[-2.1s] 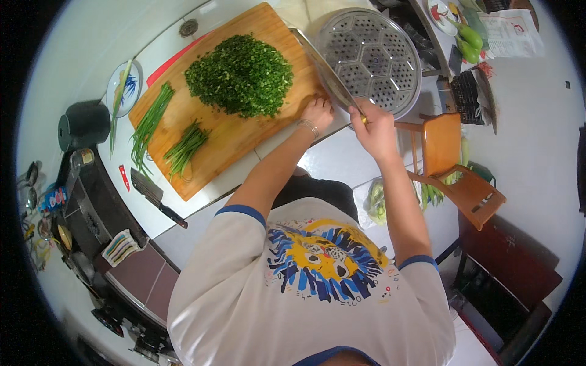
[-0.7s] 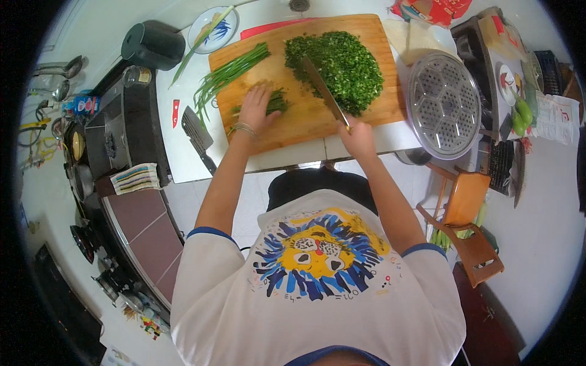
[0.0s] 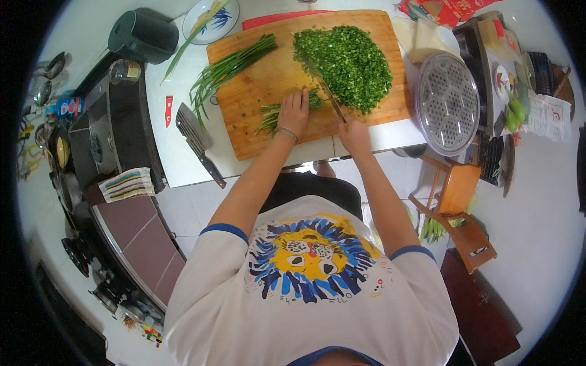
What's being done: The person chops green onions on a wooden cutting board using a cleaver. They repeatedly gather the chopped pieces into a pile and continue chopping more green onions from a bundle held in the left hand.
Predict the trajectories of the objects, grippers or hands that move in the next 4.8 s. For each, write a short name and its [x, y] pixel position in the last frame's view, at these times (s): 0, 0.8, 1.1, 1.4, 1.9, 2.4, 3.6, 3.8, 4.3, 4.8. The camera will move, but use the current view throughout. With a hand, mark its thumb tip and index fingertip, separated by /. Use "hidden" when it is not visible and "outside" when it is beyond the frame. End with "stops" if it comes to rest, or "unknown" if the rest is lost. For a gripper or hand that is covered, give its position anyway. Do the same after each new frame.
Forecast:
steel cleaver with yellow handle: [327, 91] [320, 87] [313, 72] [318, 84] [314, 85] [315, 89] [318, 73] [325, 75] [321, 77] [315, 86]
left hand: [302, 106]/[306, 88] [305, 104]/[305, 87] [314, 106]/[306, 86] [313, 106]/[307, 86] [311, 107]/[310, 93] [310, 108]/[308, 105] stops
right hand: [339, 120]/[343, 124] [335, 116]/[340, 121] [327, 100]/[331, 101] [335, 116]/[339, 117] [329, 115]/[334, 116] [331, 121]/[335, 122] [332, 104]/[336, 106] [338, 108]/[342, 111] [334, 107]/[338, 107] [330, 117]/[334, 121]

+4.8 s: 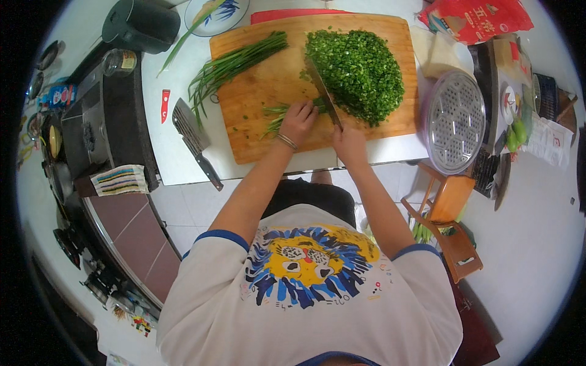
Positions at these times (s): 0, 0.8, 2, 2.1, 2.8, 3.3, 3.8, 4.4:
steel cleaver with yellow handle: [323, 92] [319, 94] [324, 85] [324, 91] [321, 91] [313, 81] [328, 93] [335, 92]
short bunch of green onions: [289, 114] [288, 115] [288, 113] [290, 115] [288, 116] [289, 116] [294, 114] [313, 103]
left hand: [312, 116]/[315, 108] [312, 118]/[315, 109] [311, 121]/[311, 115] [311, 121]/[311, 115] [313, 119]/[312, 113] [311, 121]/[312, 114] [319, 117]/[321, 110] [316, 108]/[315, 90]
right hand: [336, 127]/[340, 130] [333, 129]/[337, 133] [334, 121]/[337, 123] [335, 127]/[338, 130] [333, 127]/[337, 131] [327, 119]/[331, 120] [340, 128]/[343, 130] [345, 128]/[346, 132]

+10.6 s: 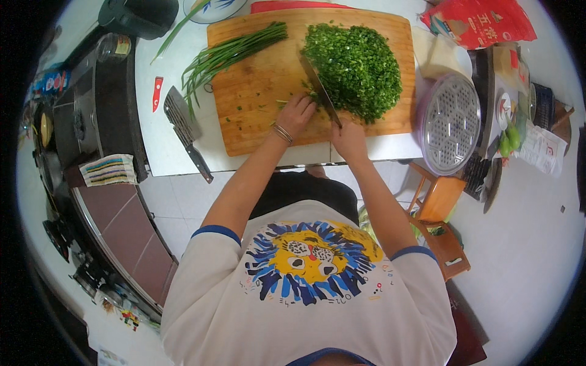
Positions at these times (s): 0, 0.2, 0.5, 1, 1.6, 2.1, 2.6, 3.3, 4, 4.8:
steel cleaver with yellow handle: [320, 90] [321, 90] [319, 89] [317, 93] [325, 81] [324, 91] [314, 74] [317, 86] [320, 96] [316, 95]
short bunch of green onions: [295, 104] [295, 105] [295, 105] [294, 104] [305, 103] [312, 101] stops
right hand: [333, 124]/[338, 128] [335, 126]/[340, 131] [332, 124]/[337, 128] [333, 126]/[337, 130] [336, 115]/[338, 120] [336, 124]/[341, 129] [330, 110]/[333, 113] [332, 123]/[335, 119] [334, 130]/[335, 128] [334, 130]/[337, 128]

